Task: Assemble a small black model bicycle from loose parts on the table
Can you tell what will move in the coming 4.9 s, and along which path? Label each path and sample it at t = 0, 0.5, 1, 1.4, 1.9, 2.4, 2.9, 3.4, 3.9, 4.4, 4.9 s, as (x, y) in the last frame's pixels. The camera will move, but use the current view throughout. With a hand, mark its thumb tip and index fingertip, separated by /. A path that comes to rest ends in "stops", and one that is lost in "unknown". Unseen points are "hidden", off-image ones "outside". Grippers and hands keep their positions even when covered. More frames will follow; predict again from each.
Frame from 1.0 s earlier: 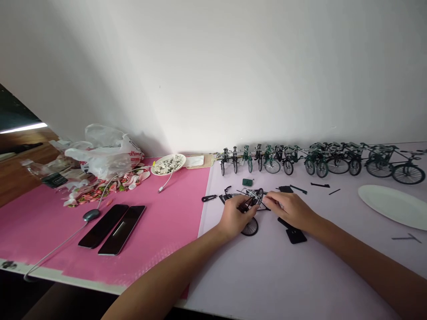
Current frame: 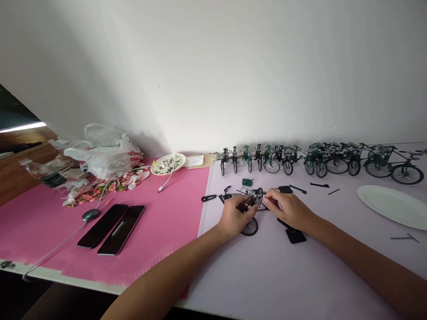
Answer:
right hand: (265, 200)/(269, 205) (265, 202)/(267, 202) (269, 193)/(264, 186) (271, 193)/(266, 194) (272, 192)/(265, 193) (271, 194)/(269, 190) (262, 200)/(266, 197) (264, 195)/(263, 200) (268, 194)/(266, 189) (269, 194)/(266, 192) (266, 199)/(261, 198)

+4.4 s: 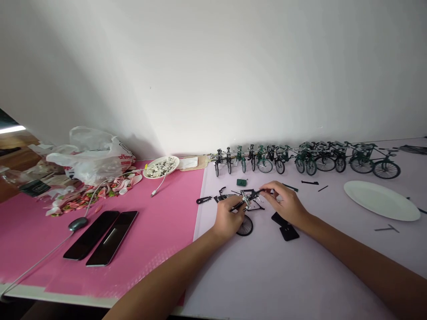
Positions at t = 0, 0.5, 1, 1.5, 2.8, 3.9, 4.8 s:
right hand: (263, 194)/(260, 191) (260, 198)/(255, 198) (260, 201)/(254, 202) (261, 204)/(258, 205) (257, 206)/(260, 210) (257, 200)/(256, 204) (262, 199)/(253, 206)

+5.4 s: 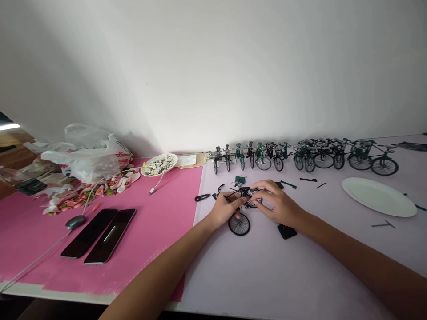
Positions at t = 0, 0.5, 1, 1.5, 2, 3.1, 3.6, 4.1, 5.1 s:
left hand: (250, 199)/(242, 206) (250, 200)/(240, 207) (251, 199)/(241, 207) (256, 206)/(246, 208) (254, 201)/(241, 207) (255, 204)/(242, 208) stops
right hand: (256, 201)/(252, 203) (257, 202)/(254, 205) (256, 200)/(252, 204) (257, 200)/(253, 204) (257, 196)/(254, 198) (258, 200)/(259, 203) (257, 200)/(262, 205) (257, 199)/(266, 207) (256, 200)/(268, 208)

